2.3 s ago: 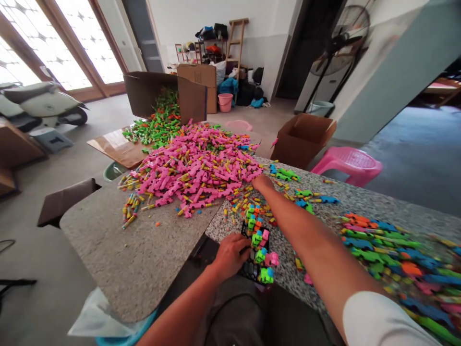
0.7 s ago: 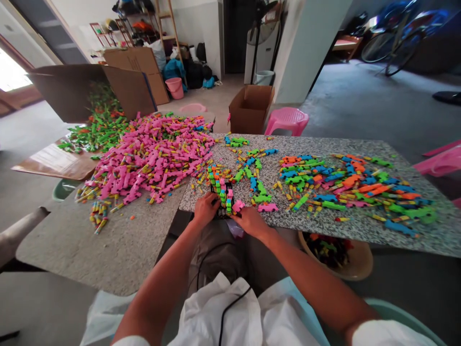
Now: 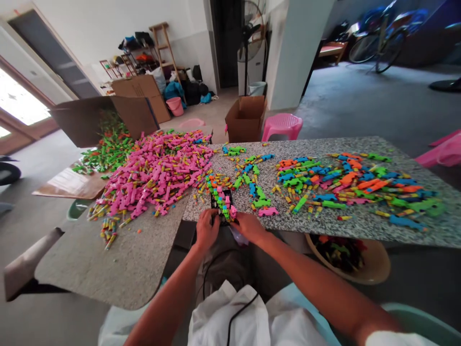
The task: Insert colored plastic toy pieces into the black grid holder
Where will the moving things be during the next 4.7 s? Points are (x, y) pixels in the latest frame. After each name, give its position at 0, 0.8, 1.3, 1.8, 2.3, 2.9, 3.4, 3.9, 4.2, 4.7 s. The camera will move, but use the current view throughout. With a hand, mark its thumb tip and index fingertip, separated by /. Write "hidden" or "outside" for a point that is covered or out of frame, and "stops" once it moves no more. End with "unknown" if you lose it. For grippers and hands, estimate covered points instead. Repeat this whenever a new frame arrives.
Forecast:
blue plastic toy piece: (267, 158) (267, 158) (267, 158) (267, 158) (267, 158) (269, 151) (241, 181) (231, 182) (235, 177) (229, 184)
left hand: (218, 216)/(219, 211) (228, 221)/(229, 221) (219, 221)/(224, 211) (216, 224)/(221, 215) stops
right hand: (231, 222)/(232, 219) (231, 223)/(233, 220) (238, 183)/(237, 177) (248, 172)/(251, 170) (258, 156)/(255, 153) (264, 163)/(262, 165) (230, 191)/(231, 192) (228, 194)/(228, 193) stops

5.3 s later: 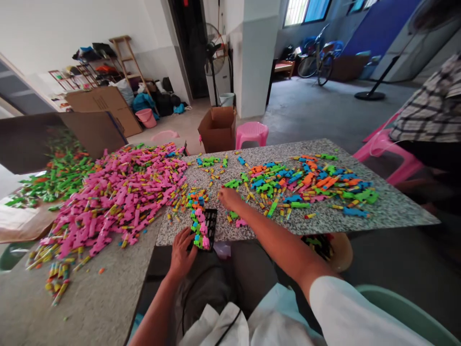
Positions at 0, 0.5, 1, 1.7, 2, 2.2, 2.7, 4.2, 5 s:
blue plastic toy piece: hidden hidden hidden hidden (237, 182) (213, 205) (208, 211) (203, 214) (203, 214)
blue plastic toy piece: (229, 203) (229, 203) (229, 203) (229, 203) (229, 203) (229, 203) (229, 203) (229, 203) (212, 210)
right hand: (221, 196)/(221, 198) (242, 191)/(245, 190) (258, 182)/(253, 181) (257, 182)/(256, 182) (231, 195)/(233, 200) (209, 218)/(210, 222) (206, 218)/(208, 218) (231, 198)/(226, 199) (210, 223)/(211, 225)

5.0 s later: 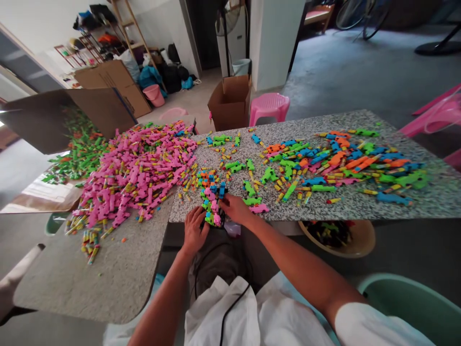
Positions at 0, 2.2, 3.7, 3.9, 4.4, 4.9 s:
blue plastic toy piece: hidden hidden (266, 178) (266, 178) (248, 183) (226, 202)
right hand: (220, 203)/(221, 205) (292, 183)/(290, 178) (275, 174)/(268, 169) (279, 170)/(274, 169) (239, 196)/(240, 200) (221, 214)/(223, 215)

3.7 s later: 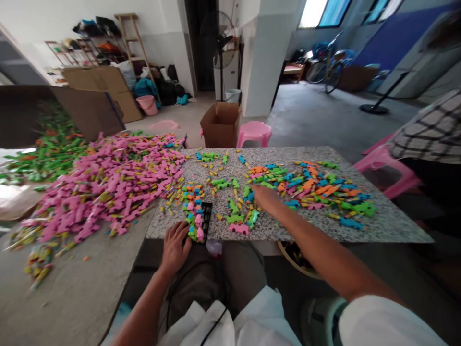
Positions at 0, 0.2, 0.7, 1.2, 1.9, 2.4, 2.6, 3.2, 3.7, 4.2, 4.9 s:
blue plastic toy piece: (249, 197) (249, 197) (233, 201) (210, 219) (202, 228) stops
green plastic toy piece: hidden hidden (254, 216) (254, 216) (254, 216) (251, 213) (247, 198) (211, 210) (202, 214) stops
right hand: (258, 194)/(252, 189) (262, 191)/(258, 189) (224, 214)/(225, 218) (204, 231)/(207, 232) (228, 219)/(225, 220) (263, 210)/(260, 208) (252, 208)/(252, 206) (206, 223)/(208, 221) (205, 226)/(206, 227) (204, 225)/(204, 226) (233, 209)/(239, 211)

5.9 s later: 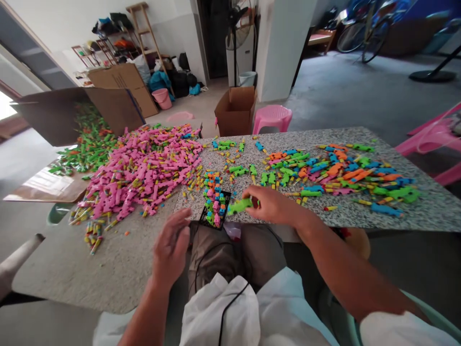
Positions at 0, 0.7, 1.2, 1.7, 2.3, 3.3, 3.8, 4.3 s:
green plastic toy piece: (241, 205) (210, 249) (202, 249) (206, 249) (208, 250) (228, 259) (228, 256) (231, 257)
small yellow pen tip: hidden hidden (234, 208) (224, 238) (222, 243) (235, 254) (237, 251) (239, 252)
left hand: (187, 230)/(187, 213) (217, 252)/(215, 241) (215, 247)/(213, 232) (218, 250)/(219, 233) (219, 252)/(220, 234) (228, 261)/(234, 253) (229, 258)/(236, 251) (231, 260)/(239, 252)
right hand: (248, 208)/(243, 202) (236, 200)/(238, 199) (235, 207)/(237, 206) (226, 242)/(219, 236) (231, 245)/(222, 245) (244, 259)/(233, 257) (240, 255)/(234, 251) (242, 257)/(235, 254)

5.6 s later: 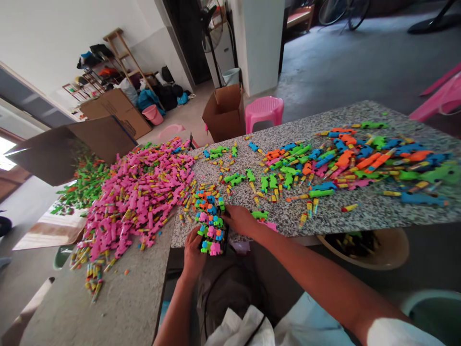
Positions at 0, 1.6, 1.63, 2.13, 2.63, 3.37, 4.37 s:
green plastic toy piece: (251, 176) (251, 176) (251, 176) (251, 176) (248, 176) (229, 193) (218, 198)
right hand: (223, 216)/(225, 216) (223, 217)/(224, 215) (222, 217)/(224, 215) (223, 218)/(223, 219) (250, 185)/(252, 183) (224, 204)/(227, 207) (221, 207)/(222, 206)

